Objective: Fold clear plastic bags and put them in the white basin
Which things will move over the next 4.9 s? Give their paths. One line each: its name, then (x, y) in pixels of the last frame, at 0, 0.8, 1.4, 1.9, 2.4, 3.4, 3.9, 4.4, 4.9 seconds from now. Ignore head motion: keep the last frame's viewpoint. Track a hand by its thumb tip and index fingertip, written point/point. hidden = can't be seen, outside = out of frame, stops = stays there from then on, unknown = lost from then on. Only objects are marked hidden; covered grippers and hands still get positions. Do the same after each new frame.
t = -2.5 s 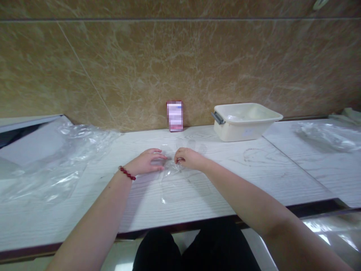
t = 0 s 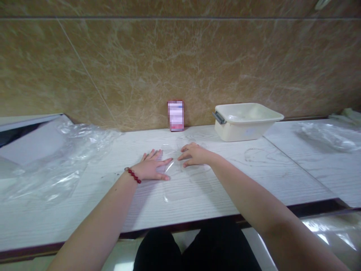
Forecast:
clear plastic bag: (183, 169) (185, 167) (185, 163) (188, 161) stops
right hand: (183, 167)/(178, 160) (205, 145)/(205, 145) (198, 139)/(197, 136) (204, 139)/(202, 138) (195, 140)/(197, 134) (200, 155)/(196, 151) (202, 160)/(196, 153) stops

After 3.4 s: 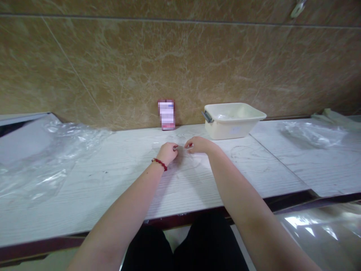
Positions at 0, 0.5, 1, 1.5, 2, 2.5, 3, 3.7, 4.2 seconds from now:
clear plastic bag: (178, 160) (178, 160) (178, 160) (178, 161) (178, 162) (176, 163) (176, 162) (176, 162) (176, 170)
left hand: (176, 150)/(179, 147) (174, 150)/(175, 149) (173, 150)/(174, 149) (181, 155)/(181, 150) (183, 162)/(181, 154) (180, 161)/(179, 154) (176, 154)/(173, 148) (172, 142)/(174, 138) (159, 196)/(164, 185)
right hand: (188, 153)/(185, 149) (190, 157)/(185, 151) (187, 156)/(185, 149) (188, 158)/(184, 150) (192, 160)/(186, 150) (193, 162)/(186, 149) (193, 157)/(187, 148) (191, 143)/(188, 142) (202, 188)/(196, 182)

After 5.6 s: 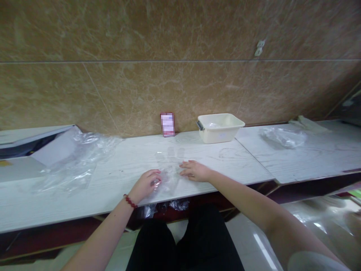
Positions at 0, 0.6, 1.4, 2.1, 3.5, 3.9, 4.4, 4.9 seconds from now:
clear plastic bag: (170, 175) (171, 166) (171, 161) (171, 158) (171, 161) (170, 161) (172, 161) (169, 160)
left hand: (160, 182)/(161, 181) (161, 170)/(162, 169) (162, 160)/(161, 160) (162, 157)/(159, 152) (163, 171)/(163, 167) (162, 166)/(161, 169) (172, 167)/(165, 159) (172, 166)/(163, 159)
right hand: (186, 178)/(181, 175) (185, 165)/(184, 167) (182, 155)/(183, 156) (183, 155)/(183, 152) (181, 157)/(182, 153) (180, 158)/(182, 154) (179, 150)/(180, 151) (172, 152)/(166, 153)

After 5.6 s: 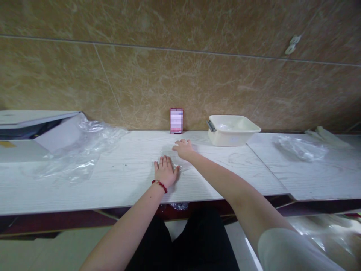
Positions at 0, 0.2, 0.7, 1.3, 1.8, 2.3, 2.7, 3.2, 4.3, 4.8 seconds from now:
clear plastic bag: (174, 159) (174, 159) (174, 159) (174, 161) (177, 161) (177, 163) (176, 164) (179, 166) (180, 149) (176, 153)
left hand: (178, 166)/(169, 157) (177, 166)/(167, 157) (177, 166)/(168, 158) (176, 167)/(167, 159) (176, 165)/(174, 158) (174, 168)/(173, 158) (169, 171)/(164, 159) (180, 178)/(176, 165) (173, 143)/(178, 145) (172, 149)/(174, 148)
right hand: (178, 150)/(173, 150) (177, 151)/(170, 151) (178, 150)/(173, 151) (180, 163)/(176, 156) (178, 166)/(178, 158) (182, 166)/(181, 157) (184, 167)/(186, 157) (192, 174)/(191, 174) (189, 151)/(187, 150) (183, 147)/(184, 150)

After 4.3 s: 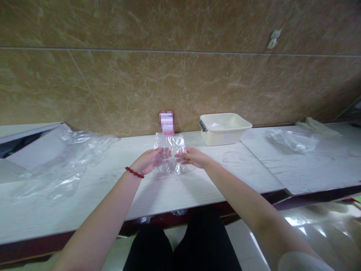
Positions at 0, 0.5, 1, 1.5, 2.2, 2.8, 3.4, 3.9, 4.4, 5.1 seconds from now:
left hand: (162, 148)/(168, 150) (163, 154)/(166, 152) (162, 151)/(166, 150) (159, 152)/(161, 150) (162, 151)/(162, 146) (164, 156)/(164, 148) (163, 155)/(165, 150) (164, 155)/(165, 149) (164, 155)/(163, 146) (171, 165)/(172, 155)
right hand: (179, 154)/(177, 154) (175, 151)/(176, 154) (178, 148)/(176, 146) (183, 150)/(180, 150) (177, 149)/(179, 143) (178, 152)/(180, 141) (179, 153)/(177, 145) (177, 151)/(175, 149) (181, 150)/(178, 143) (168, 166)/(168, 155)

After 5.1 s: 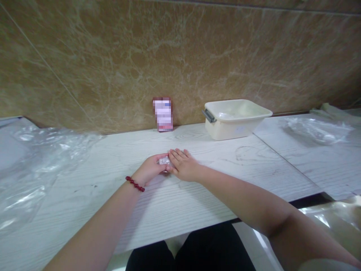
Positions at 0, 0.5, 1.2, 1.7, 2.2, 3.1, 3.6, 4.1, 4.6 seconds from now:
clear plastic bag: (167, 161) (168, 146) (171, 145) (170, 155) (175, 148) (247, 96) (240, 105) (236, 112) (233, 114)
left hand: (171, 167)/(172, 154) (162, 154)/(155, 140) (165, 153)/(159, 138) (166, 155)/(168, 148) (165, 152)/(166, 141) (165, 151)/(169, 148) stops
right hand: (167, 169)/(167, 155) (184, 138)/(189, 135) (177, 145)/(179, 145) (174, 152)/(175, 151) (181, 144)/(182, 142) (256, 90)/(254, 92) unknown

